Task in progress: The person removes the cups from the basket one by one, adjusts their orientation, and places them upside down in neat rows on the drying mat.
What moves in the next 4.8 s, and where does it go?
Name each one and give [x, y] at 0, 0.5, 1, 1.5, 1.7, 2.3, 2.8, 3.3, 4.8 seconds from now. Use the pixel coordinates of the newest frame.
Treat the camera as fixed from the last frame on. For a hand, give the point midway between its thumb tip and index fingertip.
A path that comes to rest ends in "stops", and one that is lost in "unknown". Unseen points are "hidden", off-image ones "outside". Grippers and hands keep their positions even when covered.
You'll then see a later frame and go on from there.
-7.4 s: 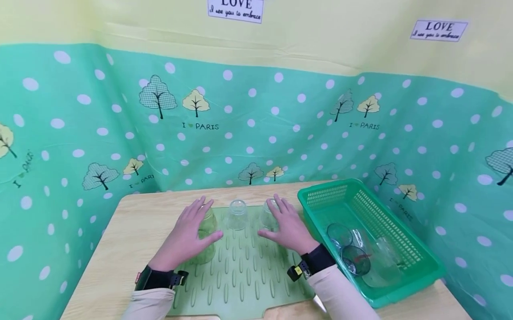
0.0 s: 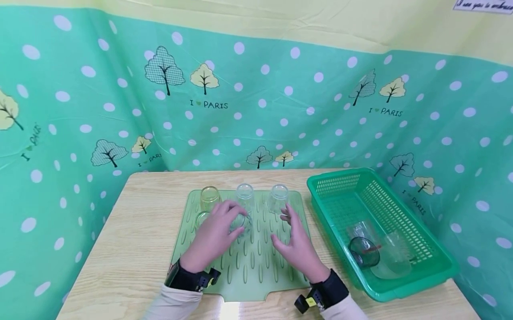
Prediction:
left hand: [242, 224] [250, 231] [252, 230] [252, 226] [241, 212] [217, 192] [223, 195] [228, 199] [216, 194]
right hand: [277, 220] [277, 222] [274, 219] [273, 201] [275, 198] [271, 196] [268, 198] [268, 200] [366, 214]

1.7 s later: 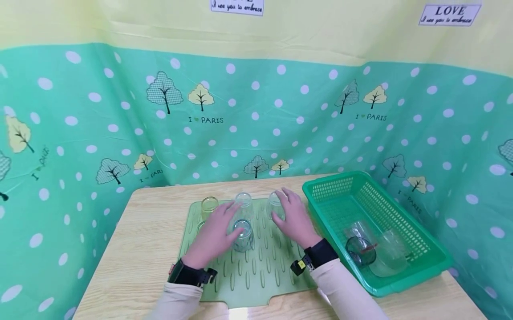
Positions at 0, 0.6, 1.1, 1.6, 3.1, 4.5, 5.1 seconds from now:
pale pink glass cup: [358, 234] [358, 234] [358, 234] [358, 234] [358, 234] [344, 224] [343, 220]
left hand: [240, 217] [216, 199] [221, 201] [227, 205] [214, 200] [209, 202] [223, 206]
right hand: [272, 203] [268, 201] [266, 203] [265, 205] [360, 213] [345, 227] [343, 223]

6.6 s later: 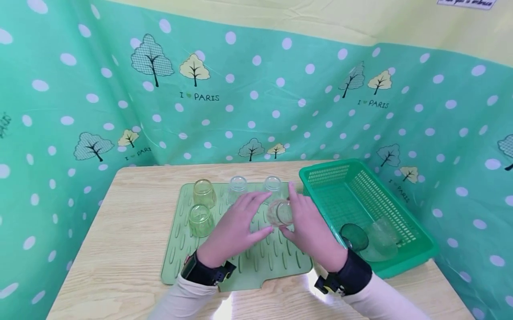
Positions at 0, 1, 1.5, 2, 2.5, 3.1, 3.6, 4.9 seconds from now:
pale pink glass cup: [281, 212] [270, 217] stops
left hand: [270, 211] [272, 216] [274, 218] [274, 215] [272, 217] [211, 188] [208, 189] [216, 190]
right hand: [283, 208] [290, 202] [289, 203] [287, 189] [271, 179] [262, 179] [261, 182] unknown

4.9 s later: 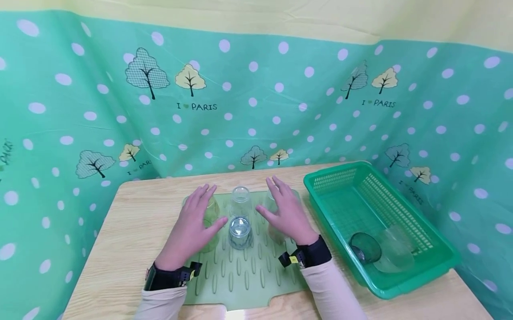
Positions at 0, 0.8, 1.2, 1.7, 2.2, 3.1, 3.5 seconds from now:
dark green glass cup: [366, 248] [366, 248] [366, 248] [365, 246] [356, 222] stops
left hand: [217, 203] [216, 201] [205, 200] [195, 197] [188, 196] [196, 198] [201, 200]

